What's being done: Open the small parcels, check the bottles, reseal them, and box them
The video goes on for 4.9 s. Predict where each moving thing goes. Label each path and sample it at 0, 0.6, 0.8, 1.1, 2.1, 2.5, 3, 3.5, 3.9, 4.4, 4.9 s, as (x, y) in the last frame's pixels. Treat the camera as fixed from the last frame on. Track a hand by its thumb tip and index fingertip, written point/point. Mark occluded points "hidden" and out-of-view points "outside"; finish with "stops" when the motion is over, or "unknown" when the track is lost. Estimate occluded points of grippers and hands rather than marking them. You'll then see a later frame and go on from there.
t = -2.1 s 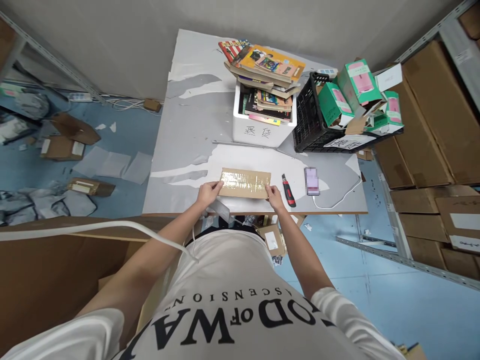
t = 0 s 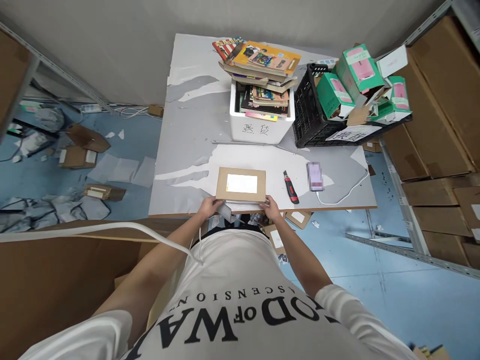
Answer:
red and black utility knife: (290, 188) (290, 188) (290, 188) (289, 185) (239, 179) (243, 182) (274, 183) (297, 193) (283, 193) stops
left hand: (224, 202)/(223, 201) (225, 188)/(224, 188) (225, 187)/(222, 185) (230, 190)/(226, 178) (236, 197)/(245, 191) (236, 196)/(245, 191) (236, 197)/(246, 192) (235, 197)/(246, 192) (245, 201)/(245, 180) (245, 199)/(240, 171) (244, 199)/(241, 171)
right hand: (260, 204)/(261, 197) (266, 185)/(267, 191) (270, 184)/(268, 189) (286, 192)/(293, 185) (250, 182)/(233, 178) (253, 184)/(237, 180) (284, 184)/(266, 182) (308, 198)/(290, 190) (286, 198)/(288, 188) (280, 198)/(281, 187) (285, 202)/(282, 188)

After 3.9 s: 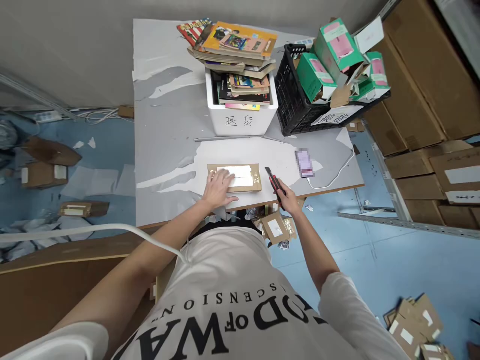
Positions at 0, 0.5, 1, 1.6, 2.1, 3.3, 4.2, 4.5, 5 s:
red and black utility knife: (275, 184) (271, 185) (274, 184) (288, 194) (267, 192) (268, 160) (271, 178) (260, 157) (270, 177)
left hand: (237, 198)/(234, 176) (237, 196)/(228, 167) (236, 196)/(229, 167) (237, 195)/(229, 165) (213, 167)/(213, 164) (228, 196)/(224, 192) (217, 164)/(215, 163) (212, 184)/(209, 185) (228, 188)/(218, 159)
right hand: (278, 189)/(279, 178) (273, 189)/(272, 178) (278, 193)/(273, 179) (287, 203)/(286, 191) (267, 193)/(267, 191) (266, 165)/(267, 164) (270, 179)/(270, 179) (258, 157)/(260, 158) (269, 180)/(270, 169)

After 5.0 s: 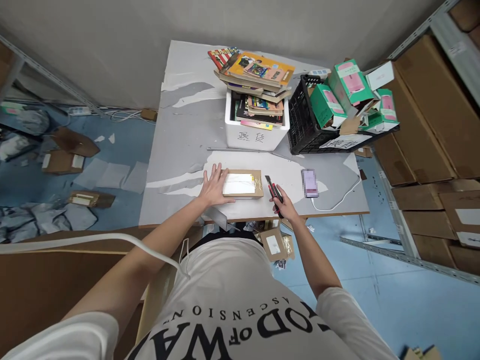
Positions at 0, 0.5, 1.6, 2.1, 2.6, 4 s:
red and black utility knife: (275, 194) (277, 193) (277, 198) (291, 203) (279, 197) (275, 193)
left hand: (233, 199)/(227, 170) (236, 200)/(232, 171) (236, 199)/(232, 170) (236, 198)/(232, 171) (232, 200)/(240, 193) (218, 200)/(218, 173)
right hand: (274, 197)/(276, 186) (276, 199)/(277, 186) (277, 203)/(273, 190) (291, 209)/(293, 197) (278, 205)/(280, 194) (245, 196)/(240, 185)

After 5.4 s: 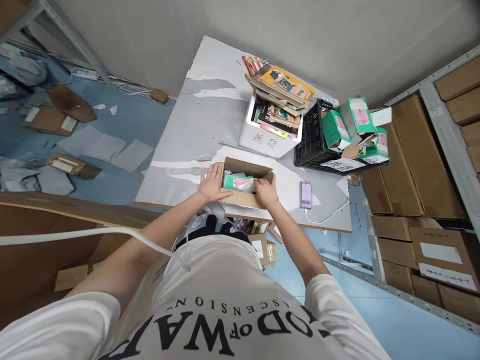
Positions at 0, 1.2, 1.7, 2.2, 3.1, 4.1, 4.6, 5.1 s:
white and blue plastic packets: hidden (242, 181) (238, 179) (237, 182) (239, 180) (177, 181) (191, 186) (188, 184)
left hand: (232, 193)/(222, 166) (241, 182)/(238, 172) (240, 182)/(236, 178) (238, 184)/(233, 182) (238, 181)/(239, 174) (180, 174)/(178, 173) (189, 180)/(184, 169) (221, 203)/(226, 189)
right hand: (256, 187)/(253, 182) (247, 180)/(252, 181) (242, 181)/(245, 183) (238, 183)/(238, 183) unknown

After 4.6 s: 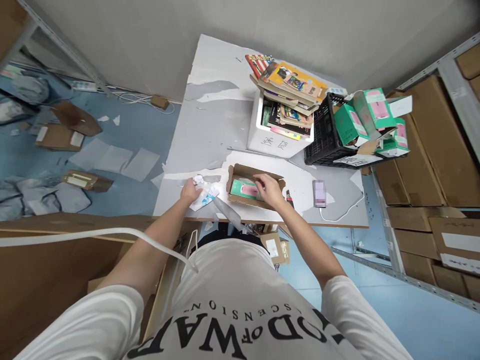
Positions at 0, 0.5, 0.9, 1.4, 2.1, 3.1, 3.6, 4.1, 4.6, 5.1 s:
small brown cardboard parcel: (255, 187) (256, 186) (254, 187) (255, 172) (263, 161) stops
green and pink bottle box: (247, 189) (255, 188) (255, 188) (280, 164) (266, 200) (262, 199) stops
left hand: (203, 189)/(196, 179) (240, 214)/(243, 198) (235, 200)/(237, 201) (239, 185)/(242, 185) (246, 176)/(252, 163) (261, 212)/(257, 194) (257, 210)/(255, 193) stops
right hand: (257, 183)/(252, 177) (239, 196)/(231, 188) (241, 193)/(234, 182) (281, 174)/(287, 155) (265, 207)/(272, 199) (268, 210)/(260, 194) (267, 209)/(264, 196) (268, 208)/(261, 200) (272, 210)/(265, 211) (266, 199)/(263, 192)

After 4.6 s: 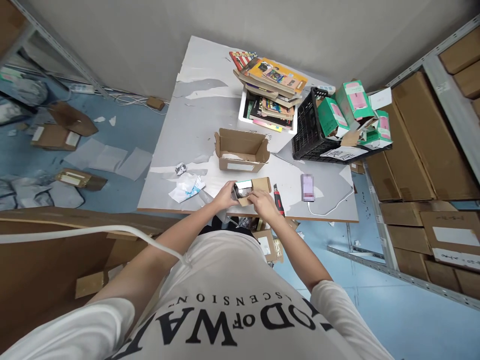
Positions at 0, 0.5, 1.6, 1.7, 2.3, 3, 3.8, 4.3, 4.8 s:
cream bottle with metal lid: (244, 190) (240, 190) (249, 183) (251, 178) (251, 170) (254, 172) (260, 172) (262, 172) (258, 170)
left hand: (241, 202)/(239, 184) (239, 202)/(239, 185) (243, 204)/(238, 183) (243, 206)/(236, 179) (236, 204)/(236, 188) (246, 205)/(237, 190) (248, 203)/(241, 189) (244, 197)/(249, 189) (234, 188)/(252, 191)
right hand: (252, 201)/(246, 201) (246, 189)/(244, 183) (255, 183)/(251, 165) (262, 172)/(258, 154) (278, 142)/(262, 131) (271, 152)/(273, 130) (282, 153)/(273, 134) (285, 149)/(273, 134) (288, 149)/(278, 132)

